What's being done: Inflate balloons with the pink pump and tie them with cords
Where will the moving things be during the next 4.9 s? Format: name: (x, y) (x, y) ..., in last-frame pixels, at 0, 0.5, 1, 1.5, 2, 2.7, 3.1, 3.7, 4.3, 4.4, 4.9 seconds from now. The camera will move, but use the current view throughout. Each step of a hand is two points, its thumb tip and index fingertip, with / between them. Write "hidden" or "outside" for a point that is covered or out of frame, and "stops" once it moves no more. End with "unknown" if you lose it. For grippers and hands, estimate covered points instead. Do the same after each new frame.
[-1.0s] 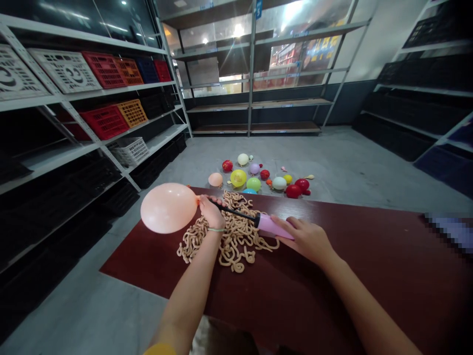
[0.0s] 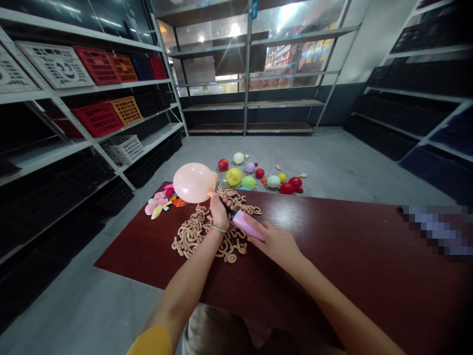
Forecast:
peach balloon: (194, 182) (164, 212) (182, 188) (188, 190) (178, 191) (176, 193) (173, 190) (176, 187) (177, 190) (176, 190) (176, 199)
pink hand pump: (247, 224) (261, 211) (272, 209) (257, 212) (258, 212) (255, 215) (268, 209) (259, 211) (253, 210) (258, 209) (258, 212)
left hand: (217, 191)/(219, 197) (204, 195)/(208, 198) (211, 194)/(214, 196) (218, 194)/(222, 197) (213, 196)/(217, 198) (210, 194)/(215, 198) (208, 191)/(213, 195) (214, 191)/(220, 196) (215, 193)/(220, 197) stops
right hand: (252, 236)/(248, 214) (275, 218)/(272, 205) (289, 214)/(285, 202) (273, 219)/(267, 205) (273, 218)/(270, 205) (269, 221)/(265, 205) (285, 215)/(279, 202) (277, 218)/(270, 204) (271, 218)/(263, 203) (279, 216)/(271, 202) (274, 220)/(267, 205)

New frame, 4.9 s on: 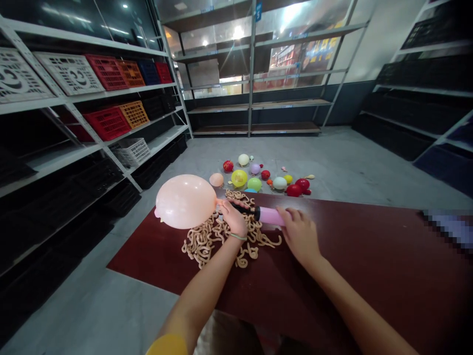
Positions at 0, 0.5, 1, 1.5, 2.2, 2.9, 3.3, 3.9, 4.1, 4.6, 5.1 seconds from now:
peach balloon: (186, 201) (180, 191) (182, 206) (183, 202) (155, 182) (224, 171) (229, 164) (262, 169) (268, 176) (276, 179) (289, 171)
pink hand pump: (269, 215) (280, 213) (268, 214) (264, 217) (266, 216) (262, 221) stops
left hand: (224, 198)/(230, 202) (212, 195)/(217, 198) (222, 195)/(228, 200) (223, 199)/(228, 203) (190, 180)/(196, 187) (236, 196)/(237, 206) (238, 200)/(241, 206) (245, 206)/(245, 209) (248, 208)/(246, 211) (251, 208)/(251, 212) (250, 201)/(252, 210)
right hand: (286, 224)/(278, 208) (299, 219)/(291, 205) (286, 224)/(276, 207) (279, 225)/(270, 208) (280, 225)/(272, 209) (282, 229)/(272, 215) (278, 226)/(273, 212) (262, 211)/(238, 204) (248, 201)/(232, 194) (255, 204)/(245, 199) (267, 200)/(252, 195)

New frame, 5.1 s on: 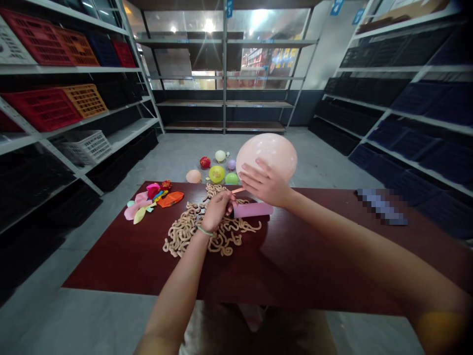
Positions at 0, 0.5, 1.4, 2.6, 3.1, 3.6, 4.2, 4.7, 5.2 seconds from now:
peach balloon: (266, 161) (226, 158) (227, 171) (244, 180) (246, 180) (247, 177) (231, 171) (242, 176) (243, 179)
beige cord: hidden hidden (237, 195) (217, 186) (217, 185) (224, 198) (220, 194) (224, 196) (243, 186)
left hand: (232, 191)/(234, 200) (217, 188)/(216, 191) (214, 187)/(214, 190) (221, 191)/(222, 190) (221, 191)/(224, 191) (218, 188)/(219, 191) (217, 188)/(216, 192) (216, 187)/(216, 191) (230, 193)/(237, 184)
right hand: (248, 189)/(234, 185) (239, 191)/(225, 188) (239, 179)/(239, 178) unknown

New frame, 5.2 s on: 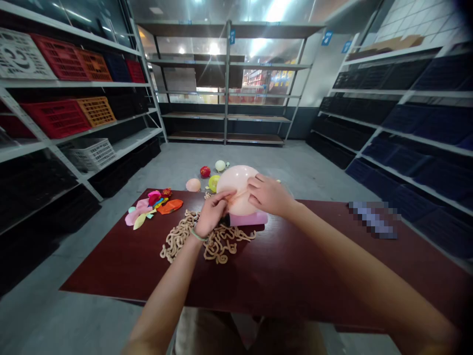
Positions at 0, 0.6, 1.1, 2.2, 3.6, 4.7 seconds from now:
peach balloon: (239, 189) (268, 202) (289, 212) (286, 199) (274, 195) (283, 202)
beige cord: (239, 196) (248, 197) (251, 197) (251, 207) (245, 216) (257, 221)
left hand: (227, 202)/(234, 194) (242, 208)/(242, 207) (261, 208)/(251, 218) (257, 211)/(252, 213) (248, 215)/(244, 213) (254, 213)/(253, 214)
right hand: (250, 195)/(251, 196) (258, 187)/(260, 197) (252, 190)/(259, 197) (261, 203)/(257, 207) (255, 212)/(251, 213) (266, 211)/(262, 212)

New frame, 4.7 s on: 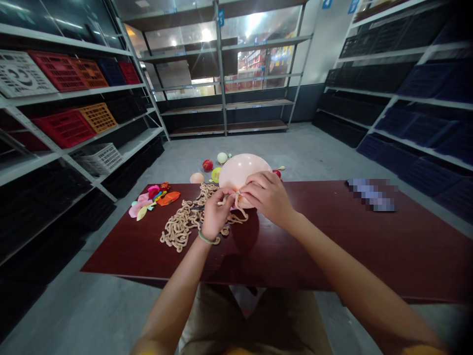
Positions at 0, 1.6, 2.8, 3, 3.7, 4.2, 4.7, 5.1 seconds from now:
peach balloon: (245, 177) (249, 171) (240, 129) stops
orange balloon: (169, 198) (169, 198) (169, 198) (169, 198) (169, 198) (173, 197) (187, 189) (227, 198)
beige cord: (238, 201) (249, 203) hidden hidden hidden hidden hidden hidden
left hand: (234, 195)/(235, 196) (243, 202)/(242, 204) (225, 168)/(223, 165) (219, 173)/(218, 172) (174, 201)/(175, 200) (174, 201)/(175, 199) (182, 182)/(183, 183) (222, 191)/(223, 193)
right hand: (245, 192)/(243, 193) (260, 182)/(272, 166) (254, 165)/(259, 165) (250, 173)/(252, 175) (219, 213)/(214, 212) (221, 216)/(213, 214) (223, 211)/(217, 205) (235, 194)/(232, 189)

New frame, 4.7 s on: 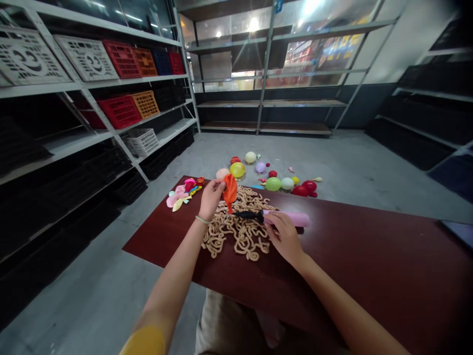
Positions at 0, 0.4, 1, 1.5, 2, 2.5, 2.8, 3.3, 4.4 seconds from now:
orange balloon: (230, 191) (276, 212) (299, 217) (299, 220) (290, 209) (230, 189) (228, 191) (235, 193) (219, 164)
left hand: (226, 183)/(226, 183) (273, 203)/(271, 205) (307, 240)/(301, 235) (307, 238)/(301, 231) (285, 222)/(285, 223) (235, 188)/(236, 185) (234, 189)/(233, 186) (242, 191)/(240, 188) (226, 158)/(233, 163)
right hand: (268, 225)/(263, 218) (288, 210)/(282, 203) (304, 208)/(304, 206) (308, 207)/(310, 205) (302, 208)/(302, 202) (279, 223)/(269, 208) (294, 223)/(289, 206) (289, 228)/(282, 210) (287, 225)/(286, 206)

